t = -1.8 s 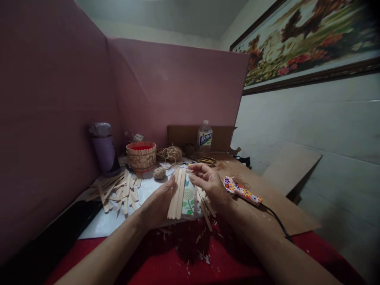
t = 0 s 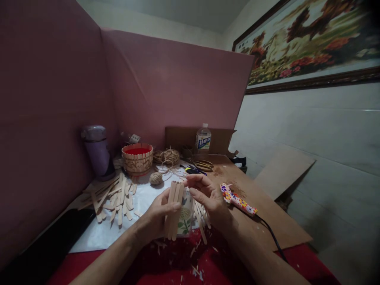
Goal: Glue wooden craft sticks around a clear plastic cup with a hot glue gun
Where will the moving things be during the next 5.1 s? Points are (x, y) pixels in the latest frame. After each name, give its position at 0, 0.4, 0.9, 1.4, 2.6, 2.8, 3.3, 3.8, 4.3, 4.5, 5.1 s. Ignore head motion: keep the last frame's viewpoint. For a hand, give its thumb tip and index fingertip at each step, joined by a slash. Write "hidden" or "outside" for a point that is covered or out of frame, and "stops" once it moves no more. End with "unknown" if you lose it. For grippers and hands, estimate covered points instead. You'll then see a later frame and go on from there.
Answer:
clear plastic cup covered with craft sticks: (179, 211) (178, 208) (183, 199) (182, 198) (189, 226) (189, 227) (189, 226) (194, 224) (193, 224) (193, 223) (189, 224)
left hand: (181, 204)/(185, 182) (175, 199)/(185, 183) (178, 202)/(180, 180) (178, 206)/(178, 179) (175, 200)/(174, 202) (176, 199)/(174, 203) (176, 199)/(176, 200) (174, 199)/(178, 196) (176, 197)/(176, 204) (176, 197)/(176, 204) (174, 196)/(175, 198)
right hand: (190, 190)/(188, 179) (188, 194)/(187, 179) (188, 208)/(184, 187) (189, 214)/(183, 195) (192, 202)/(188, 176) (192, 202)/(188, 177) (192, 201)/(188, 176) (195, 198)/(188, 175) (193, 198)/(187, 178) stops

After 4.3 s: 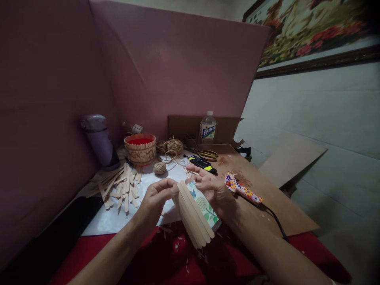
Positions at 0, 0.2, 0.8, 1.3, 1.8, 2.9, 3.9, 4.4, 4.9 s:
clear plastic cup covered with craft sticks: (198, 212) (197, 211) (193, 212) (191, 214) (191, 214) (192, 204) (185, 195) stops
left hand: (180, 187)/(180, 193) (179, 186)/(180, 193) (177, 185)/(179, 187) (180, 189)/(179, 193) (183, 194)/(180, 197) (177, 181)/(172, 171) (186, 189)/(189, 174) (188, 192)/(189, 176) (188, 192)/(189, 178)
right hand: (197, 187)/(191, 168) (197, 187)/(191, 167) (194, 188)/(191, 168) (192, 192)/(190, 168) (193, 191)/(191, 167) (197, 183)/(196, 163) (197, 182)/(196, 162) (196, 185)/(193, 162) (194, 192)/(190, 164)

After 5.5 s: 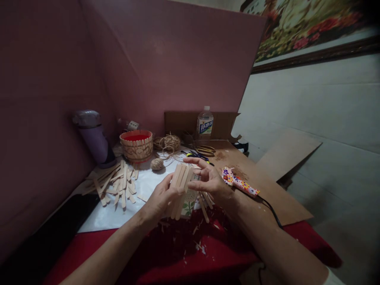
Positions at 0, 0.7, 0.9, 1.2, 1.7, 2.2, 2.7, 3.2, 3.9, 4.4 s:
clear plastic cup covered with craft sticks: (182, 192) (183, 192) (183, 192) (182, 193) (179, 197) (179, 198) (179, 199) (182, 197) (182, 197) (179, 200)
left hand: (184, 187)/(186, 174) (182, 187)/(186, 175) (183, 186)/(186, 174) (183, 181)/(186, 173) (180, 179)/(184, 175) (181, 181)/(184, 177) (182, 181)/(185, 177) (183, 178)/(187, 176) (182, 180)/(187, 176) (179, 180)/(183, 176)
right hand: (189, 186)/(186, 161) (188, 185)/(186, 160) (189, 185)/(186, 160) (186, 186)/(184, 161) (186, 175)/(186, 170) (186, 178)/(187, 167) (187, 175)/(187, 167) (186, 173)/(187, 166) (187, 173)/(187, 165) (183, 177)/(185, 175)

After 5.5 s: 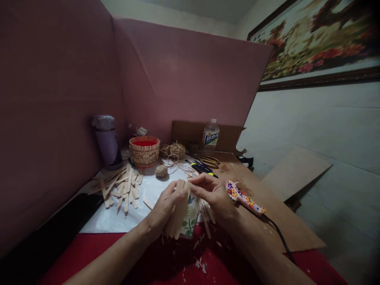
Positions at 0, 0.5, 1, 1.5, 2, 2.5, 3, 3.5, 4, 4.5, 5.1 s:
clear plastic cup covered with craft sticks: (182, 210) (183, 207) (182, 196) (178, 202) (176, 200) (177, 197) (180, 195) (186, 200) (177, 207) (176, 201) (182, 200)
floral hot glue gun: (242, 198) (242, 198) (242, 198) (242, 198) (242, 198) (239, 195) (252, 184) (225, 184) (207, 178) (198, 188) (215, 191)
left hand: (187, 188)/(190, 186) (189, 189)/(189, 182) (186, 207)/(174, 172) (190, 219)/(172, 184) (187, 219)/(166, 179) (179, 207)/(168, 177) (178, 206)/(173, 177) (185, 203)/(183, 175) (166, 174)/(171, 165) (173, 191)/(180, 189) (174, 198)/(177, 201)
right hand: (190, 186)/(191, 185) (191, 188)/(191, 185) (200, 203)/(195, 213) (203, 208)/(196, 219) (210, 188)/(212, 188) (242, 206)/(241, 197) (249, 196)/(259, 207) (211, 195)/(209, 199) (190, 191)/(193, 195) (189, 197)/(190, 189) (200, 207)/(200, 219)

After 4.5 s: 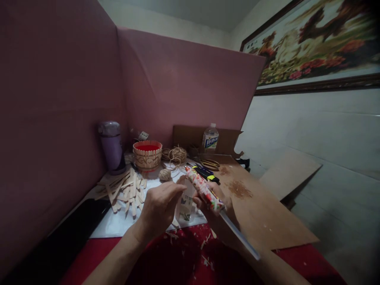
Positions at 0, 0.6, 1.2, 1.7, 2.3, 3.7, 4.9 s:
clear plastic cup covered with craft sticks: (185, 203) (190, 202) (193, 203) (195, 203) (196, 202) stops
floral hot glue gun: (205, 191) (220, 193) (223, 202) (219, 194) (214, 185) (214, 183) (210, 182)
left hand: (181, 194)/(188, 192) (182, 201)/(185, 204) (181, 203)/(189, 201) (184, 200)/(190, 196) (184, 199)/(189, 196) (183, 199)/(190, 187) (184, 199)/(192, 187)
right hand: (197, 199)/(197, 192) (209, 208)/(209, 220) (217, 216)/(206, 207) unknown

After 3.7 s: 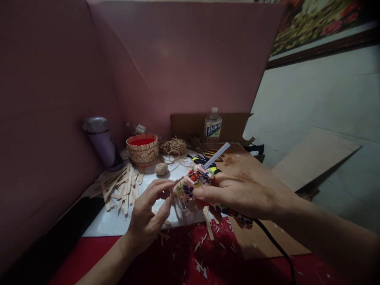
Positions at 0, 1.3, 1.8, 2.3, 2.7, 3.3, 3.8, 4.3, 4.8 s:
floral hot glue gun: (197, 184) (193, 182) (194, 182) (209, 178) (214, 170) (215, 183) (212, 184) (218, 176) (217, 182)
left hand: (170, 199)/(177, 185) (170, 199)/(178, 186) (170, 200)/(177, 186) (175, 197)/(183, 191) (180, 195)/(183, 204) (185, 193)/(184, 204) (184, 194)/(184, 204) (184, 199)/(188, 199) (183, 204)/(184, 188)
right hand: (194, 192)/(209, 208) (190, 195)/(207, 218) (190, 194)/(208, 209) (212, 183)/(202, 189) (210, 172)/(200, 179) (211, 188)/(219, 208) (212, 193)/(218, 210) (214, 175)/(208, 191) (213, 183)/(200, 199)

